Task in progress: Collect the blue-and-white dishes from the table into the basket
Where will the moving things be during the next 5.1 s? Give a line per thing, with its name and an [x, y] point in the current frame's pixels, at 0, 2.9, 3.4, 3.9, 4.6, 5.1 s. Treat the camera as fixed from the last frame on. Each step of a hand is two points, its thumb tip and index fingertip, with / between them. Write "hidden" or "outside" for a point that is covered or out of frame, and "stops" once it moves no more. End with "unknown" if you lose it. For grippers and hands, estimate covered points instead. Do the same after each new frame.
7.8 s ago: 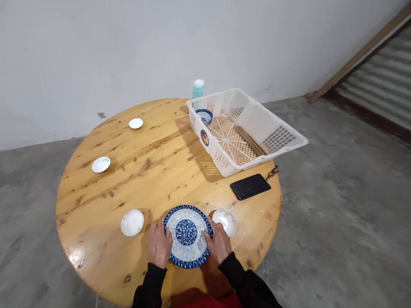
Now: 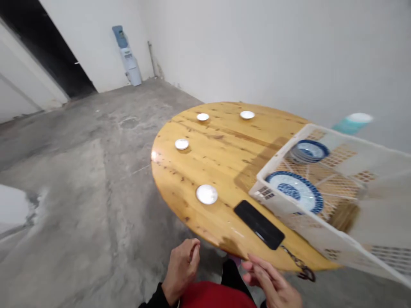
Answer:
left hand: [197, 248]/[203, 248] [146, 109]/[149, 115] [153, 99]/[155, 104] [169, 96]/[170, 101] [210, 85]/[209, 90] [246, 98]/[243, 99]

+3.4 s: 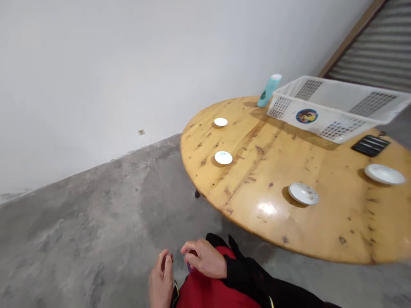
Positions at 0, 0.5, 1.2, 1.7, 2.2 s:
left hand: [169, 256]/[171, 253] [158, 207]/[161, 208] [188, 132]/[188, 138] [209, 117]/[208, 119] [218, 116]/[218, 117]
right hand: [188, 256]/[180, 256] [167, 205]/[162, 205] [194, 155]/[191, 158] [199, 143]/[198, 151] [204, 143]/[203, 148]

